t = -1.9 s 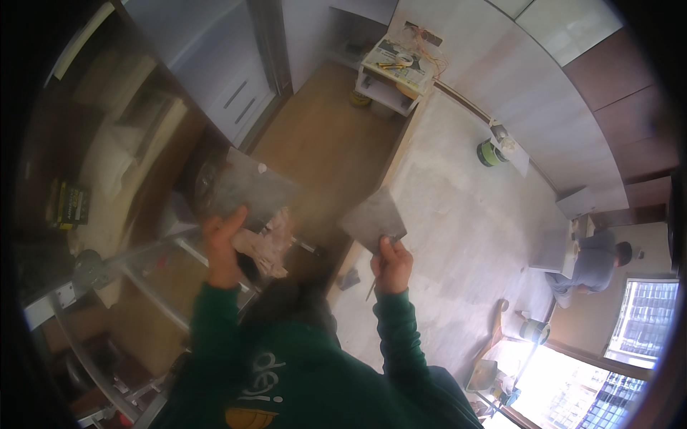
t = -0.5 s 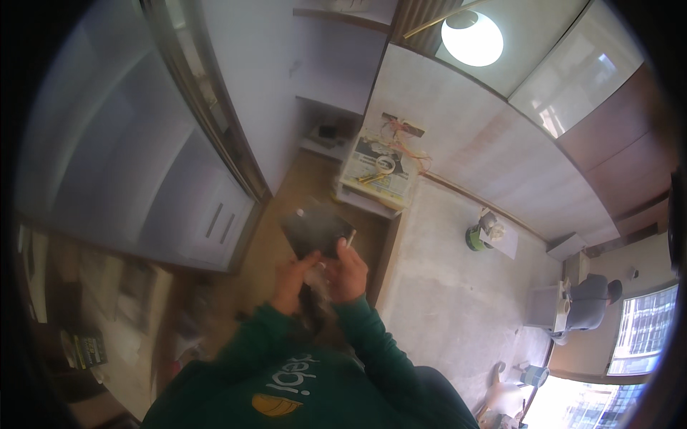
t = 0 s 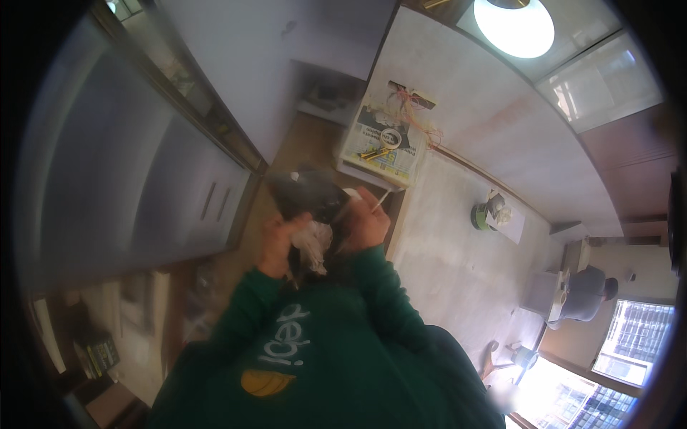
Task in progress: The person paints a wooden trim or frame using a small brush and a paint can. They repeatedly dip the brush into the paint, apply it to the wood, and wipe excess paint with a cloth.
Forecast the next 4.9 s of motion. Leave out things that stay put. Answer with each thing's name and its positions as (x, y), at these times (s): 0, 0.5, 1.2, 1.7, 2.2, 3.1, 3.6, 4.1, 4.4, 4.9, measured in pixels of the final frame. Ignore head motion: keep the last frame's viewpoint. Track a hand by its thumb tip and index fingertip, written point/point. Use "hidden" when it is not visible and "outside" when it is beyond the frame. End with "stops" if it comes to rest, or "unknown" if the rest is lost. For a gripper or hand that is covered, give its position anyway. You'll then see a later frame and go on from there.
large metal scraper blade: (301, 193) (338, 132) (393, 157) (390, 137) stops
stained cloth rag: (312, 243) (322, 177) (370, 170) (324, 122) (326, 96) (360, 53) (355, 21) (352, 19) (355, 14) (362, 2)
thin wooden paintbrush: (379, 203) (412, 175) (404, 195) (388, 112) (379, 98) (405, 63) (409, 43) (413, 19) (418, 19) (415, 5)
small strip of masking tape: (351, 194) (397, 184) (385, 192) (368, 109) (360, 91) hidden hidden hidden hidden hidden
left hand: (305, 216)/(304, 211) (329, 149)/(329, 148) (388, 158)/(378, 159) (350, 110)/(352, 113) (350, 86)/(354, 85) (367, 47)/(371, 52) (354, 14)/(355, 23) (361, 15)/(372, 19) (366, 11)/(369, 17) (372, 1)/(372, 3)
right hand: (355, 199)/(357, 190) (405, 180)/(409, 174) (393, 195)/(400, 191) (372, 113)/(382, 107) (367, 94)/(367, 100) (398, 59)/(399, 63) (383, 14)/(383, 12) (404, 12)/(396, 13) (414, 14)/(403, 13) (409, 2)/(402, 4)

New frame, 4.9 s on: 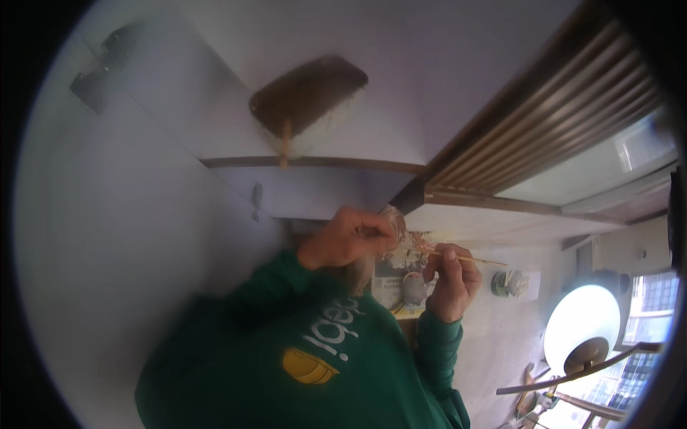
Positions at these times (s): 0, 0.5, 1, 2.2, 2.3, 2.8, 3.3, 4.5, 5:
stained cloth rag: (376, 247) (353, 208) (348, 204) (340, 258) (340, 258) (341, 258) (291, 199) (279, 137) (279, 133)
thin wooden paintbrush: (462, 257) (350, 72) (340, 76) (392, 118) (394, 119) (392, 132) (395, 140) (437, 184) (440, 188)
thicker orange-handled paintbrush: (286, 144) (286, 144) (286, 144) (286, 144) (286, 144) (286, 144) (286, 144) (286, 93) (284, 89)
left hand: (390, 244)/(392, 245) (357, 226)/(362, 224) (357, 225)/(361, 224) (364, 233)/(366, 232) (364, 234)/(367, 232) (364, 232)/(370, 226) (323, 235)/(306, 222) (281, 84)/(282, 79) (286, 80)/(285, 74)
right hand: (452, 252)/(439, 245) (340, 71)/(342, 76) (330, 81)/(336, 88) (392, 115)/(390, 108) (393, 115)/(392, 109) (396, 141)/(385, 125) (396, 147)/(389, 132) (440, 195)/(437, 176) (443, 197)/(441, 178)

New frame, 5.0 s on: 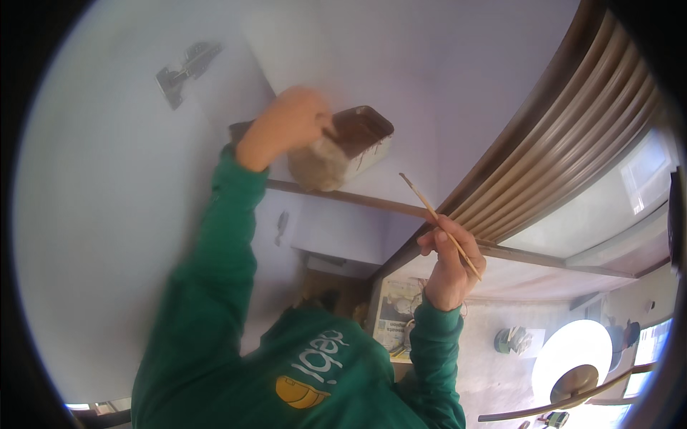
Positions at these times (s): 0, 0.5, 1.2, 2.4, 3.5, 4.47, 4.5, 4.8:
stained cloth rag: (318, 166) (300, 178) (311, 160) (284, 213) (267, 217) (297, 295) stops
thin wooden paintbrush: (440, 225) (443, 227) (435, 229) (405, 185) (331, 151) (465, 274) (469, 272) (482, 256)
thicker orange-handled paintbrush: (326, 131) (319, 143) (320, 126) (307, 164) (301, 161) (271, 166) stops
left hand: (329, 124)/(329, 118) (317, 134)/(318, 131) (317, 116)/(320, 116) (291, 179)/(291, 155) (280, 175)/(280, 145) (305, 263)/(310, 255) (310, 267)/(315, 259) (309, 267)/(312, 260)
right hand: (442, 232)/(442, 217) (446, 234)/(444, 220) (438, 237)/(435, 223) (411, 188)/(405, 176) (322, 166)/(317, 142) (473, 280)/(468, 274) (477, 275)/(471, 271) (484, 249)/(475, 249)

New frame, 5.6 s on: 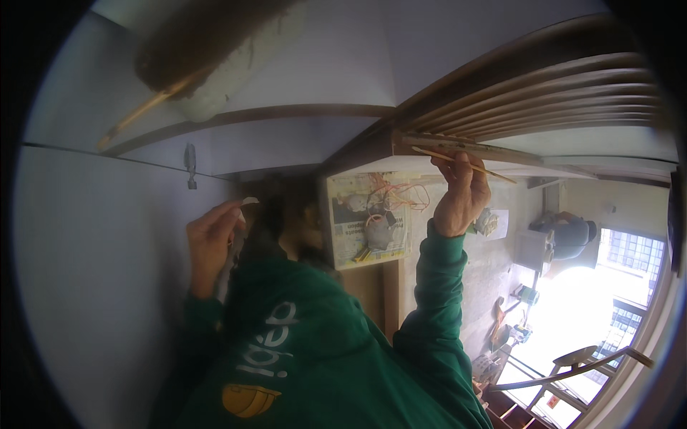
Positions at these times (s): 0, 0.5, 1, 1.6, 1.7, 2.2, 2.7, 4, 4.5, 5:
thin wooden paintbrush: (464, 163) (466, 164) (461, 164) (468, 166) (468, 165) (459, 164) (460, 163) (415, 215) (416, 220) (466, 164)
small strip of masking tape: (249, 201) (250, 199) (250, 201) (252, 201) (252, 201) (252, 200) (252, 200) (283, 196) (309, 190) (304, 196)
left hand: (234, 209)/(238, 201) (239, 211)/(240, 201) (238, 212)/(239, 201) (240, 211)/(242, 200) (240, 212)/(241, 201) (241, 212)/(241, 201) (242, 211)/(243, 200) (272, 203)/(274, 192) (298, 197)/(302, 186) (303, 205)/(305, 195)
right hand: (466, 154)/(452, 151) (468, 156)/(455, 148) (463, 153)/(448, 148) (471, 158)/(460, 150) (471, 157)/(459, 149) (459, 154)/(447, 147) (461, 153)/(447, 148) (411, 210)/(411, 192) (412, 218)/(411, 197) (452, 154)/(445, 143)

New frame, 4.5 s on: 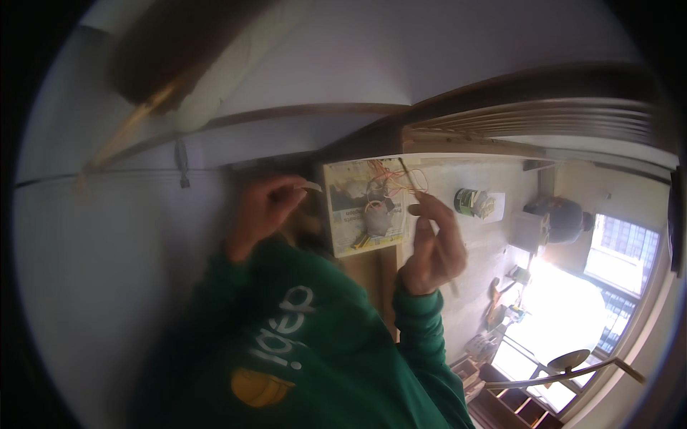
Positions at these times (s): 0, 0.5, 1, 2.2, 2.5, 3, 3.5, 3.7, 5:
thin wooden paintbrush: (427, 223) (481, 169) (473, 161) (481, 175) (476, 164) (476, 166) (476, 170) (474, 173) (476, 179)
small strip of masking tape: (311, 186) (306, 192) stops
left hand: (300, 194)/(303, 181) (306, 202)/(307, 191) (300, 206)/(300, 194) (296, 200)/(297, 192) (297, 197)/(298, 192) (297, 199)/(297, 192) (297, 199)/(296, 193) stops
right hand: (423, 220)/(423, 199) (467, 157)/(459, 144) (452, 149)/(445, 138) (461, 162)/(452, 150) (453, 152)/(447, 143) (451, 154)/(445, 145) (453, 158)/(445, 147) (452, 161)/(444, 150) (454, 165)/(448, 155)

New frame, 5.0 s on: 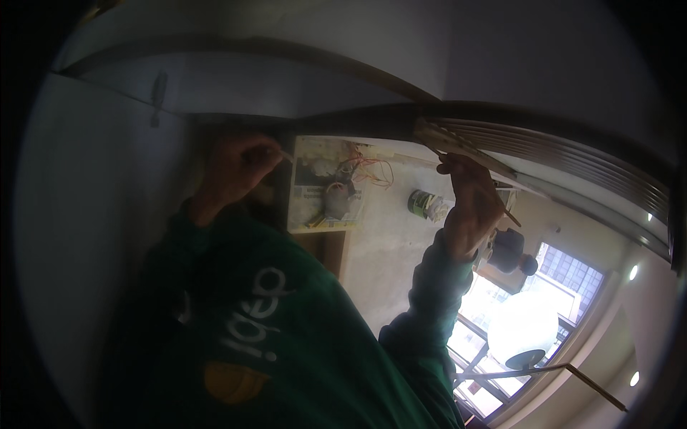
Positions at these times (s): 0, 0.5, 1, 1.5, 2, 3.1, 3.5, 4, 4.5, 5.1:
thin wooden paintbrush: (474, 182) (475, 182) (449, 208) (396, 228) (354, 264) (324, 248) (320, 236) (301, 229) (295, 227) (297, 218)
small strip of masking tape: (288, 157) (288, 159) (285, 150) (307, 177) hidden (311, 244) (264, 204) hidden hidden hidden
left hand: (277, 157)/(277, 150) (277, 159)/(277, 151) (276, 159)/(282, 149) (295, 177)/(309, 157) (317, 268)/(316, 253) (302, 246)/(303, 240) (258, 204)/(261, 202) (245, 176)/(241, 176) (240, 157)/(235, 147) (233, 132)/(230, 129)
right hand: (458, 165)/(453, 155) (460, 166)/(457, 151) (453, 201)/(441, 191) (395, 223)/(388, 207) (338, 259)/(347, 246) (309, 248)/(319, 234) (309, 231)/(317, 222) (296, 227)/(297, 221) (290, 226)/(290, 220) (290, 226)/(294, 216)

